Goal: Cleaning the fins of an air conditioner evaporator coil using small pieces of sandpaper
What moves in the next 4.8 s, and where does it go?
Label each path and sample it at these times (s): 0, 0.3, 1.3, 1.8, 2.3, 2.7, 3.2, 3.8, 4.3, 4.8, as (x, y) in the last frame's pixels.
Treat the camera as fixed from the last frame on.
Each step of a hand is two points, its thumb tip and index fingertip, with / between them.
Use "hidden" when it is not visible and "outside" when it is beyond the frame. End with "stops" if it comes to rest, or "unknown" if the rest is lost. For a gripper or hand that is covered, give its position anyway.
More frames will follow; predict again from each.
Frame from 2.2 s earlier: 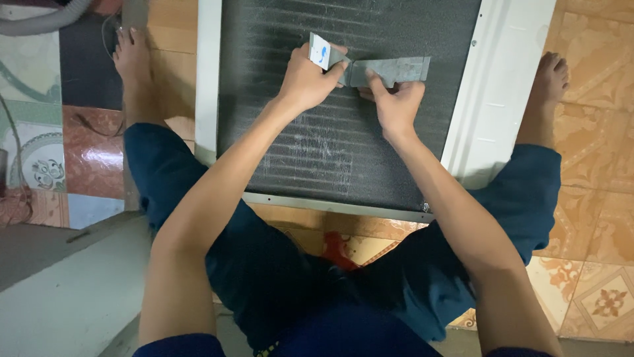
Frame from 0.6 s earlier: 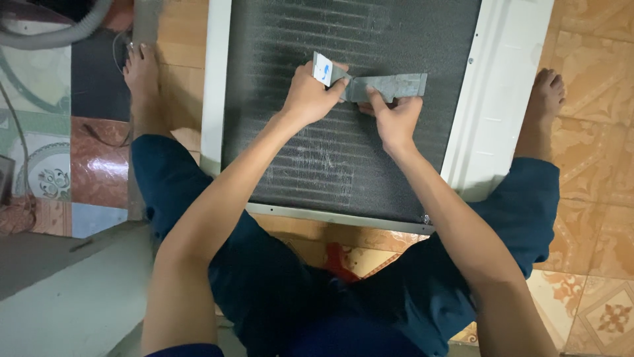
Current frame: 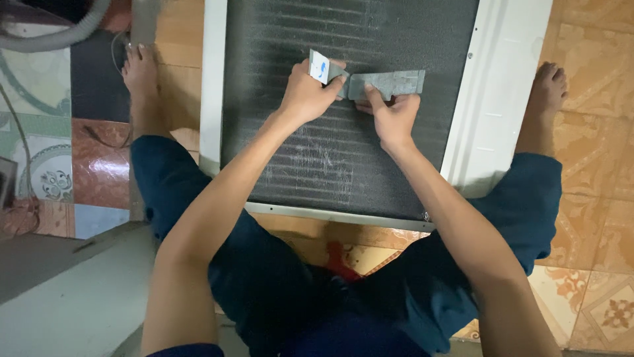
bent metal strip with white and blue sticker: (328, 71) (329, 71) (328, 71) (328, 76) (329, 80) stops
left hand: (340, 80)/(343, 66) (340, 79)/(344, 67) (339, 80)/(343, 67) (339, 85)/(341, 73) (339, 89)/(341, 77) stops
right hand: (371, 86)/(368, 92) (371, 87)/(372, 88) (372, 87)/(372, 89) (372, 90)/(373, 94) (370, 91)/(373, 93) (369, 93)/(369, 99) (372, 93)/(374, 98) (369, 99)/(369, 101) (368, 100)/(371, 102) (375, 97)/(377, 110)

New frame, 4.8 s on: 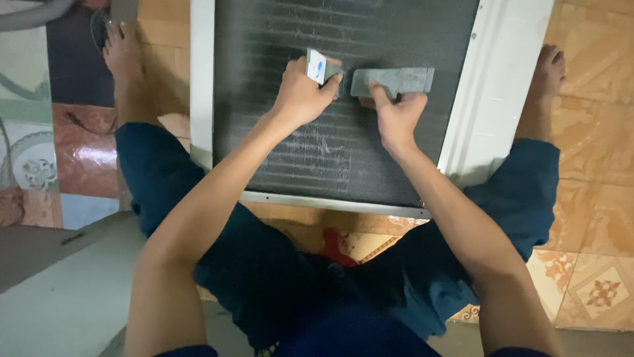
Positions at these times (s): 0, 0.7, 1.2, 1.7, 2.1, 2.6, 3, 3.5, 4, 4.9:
plain grey metal strip: (392, 81) (387, 81) (386, 81) (385, 81) (423, 99) (407, 86) (403, 85) stops
left hand: (334, 79)/(338, 67) (342, 76)/(332, 72) (349, 76)/(328, 67) (338, 77)/(341, 66) (339, 75)/(341, 63) (345, 81)/(349, 67) stops
right hand: (374, 83)/(376, 98) (361, 80)/(369, 109) (362, 79)/(364, 108) (367, 84)/(368, 92) (403, 102)/(403, 105) (390, 89)/(387, 95) (386, 92)/(382, 95) stops

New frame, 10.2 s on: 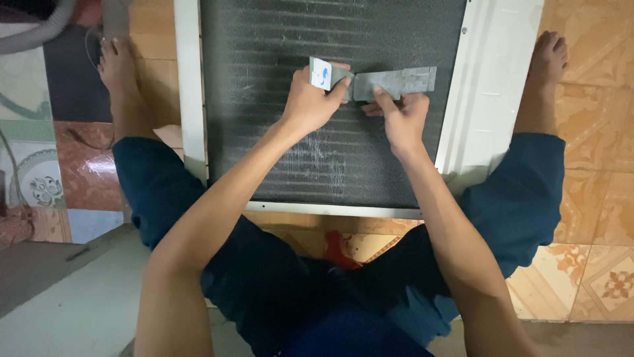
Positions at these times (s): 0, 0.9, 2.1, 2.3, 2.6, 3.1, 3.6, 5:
bent metal strip with white and blue sticker: (330, 76) (332, 76) (336, 78) (336, 78) (334, 86) (312, 97) (316, 119) (266, 50)
plain grey metal strip: (395, 82) (394, 84) (415, 81) (418, 85) (420, 85) (410, 88) (400, 90) (360, 77)
left hand: (345, 83)/(347, 70) (345, 83)/(348, 70) (353, 82)/(357, 66) (356, 81)/(360, 64) (352, 86)/(357, 70) (331, 99)/(335, 83) (331, 120)/(337, 108) (282, 49)/(269, 37)
right hand: (378, 91)/(376, 93) (379, 92)/(376, 91) (398, 87)/(397, 90) (401, 90)/(401, 100) (406, 84)/(402, 94) (389, 92)/(390, 96) (375, 86)/(384, 110) (346, 85)/(349, 95)

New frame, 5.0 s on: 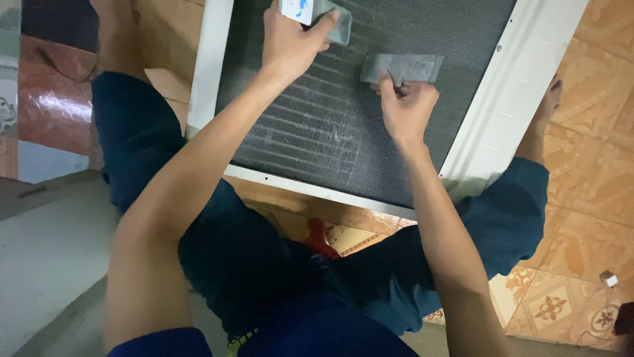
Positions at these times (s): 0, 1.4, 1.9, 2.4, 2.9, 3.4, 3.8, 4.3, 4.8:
bent metal strip with white and blue sticker: (314, 14) (307, 9) (306, 10) (302, 8) (308, 7) (310, 9) (307, 7) (308, 10) (317, 40)
plain grey metal strip: (401, 68) (373, 62) (378, 44) (395, 61) (413, 79) (405, 67) (410, 43) (403, 70) (386, 158)
left hand: (333, 17)/(321, 1) (322, 6)/outside (322, 6)/outside (324, 1)/outside (329, 5)/outside (332, 8)/outside (330, 7)/outside (329, 6)/outside (331, 45)/(336, 16)
right hand: (385, 74)/(384, 85) (369, 61)/(373, 86) (376, 40)/(375, 63) outside (403, 80)/(404, 108) (397, 72)/(395, 96) (405, 46)/(402, 68) (394, 78)/(395, 105) (370, 160)/(370, 182)

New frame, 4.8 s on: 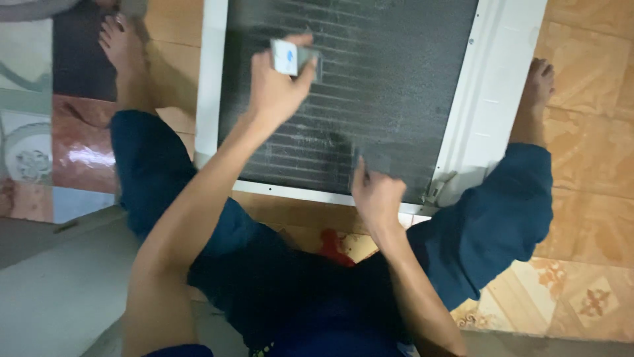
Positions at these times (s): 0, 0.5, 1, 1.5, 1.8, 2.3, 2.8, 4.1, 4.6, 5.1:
bent metal strip with white and blue sticker: (296, 60) (309, 72) (314, 50) (324, 44) (325, 44) (335, 50) outside (285, 100) (314, 104) (331, 113)
plain grey metal strip: (377, 161) (428, 152) (420, 156) (419, 156) (419, 156) (419, 156) (418, 157) (409, 150) (397, 135) (384, 147)
left hand: (310, 62)/(311, 37) (317, 81)/(317, 65) (320, 65)/(320, 45) (334, 55)/(336, 41) (333, 57)/(332, 38) (337, 62)/(335, 45) outside (307, 108)/(300, 84) (328, 111)/(324, 91) (342, 111)/(339, 100)
right hand: (362, 164)/(365, 185) (413, 151)/(413, 172) (405, 154)/(403, 172) (405, 155)/(403, 177) (405, 156)/(404, 176) (406, 155)/(403, 176) (407, 157)/(404, 175) (395, 146)/(410, 172) (396, 139)/(398, 158) (369, 145)/(388, 138)

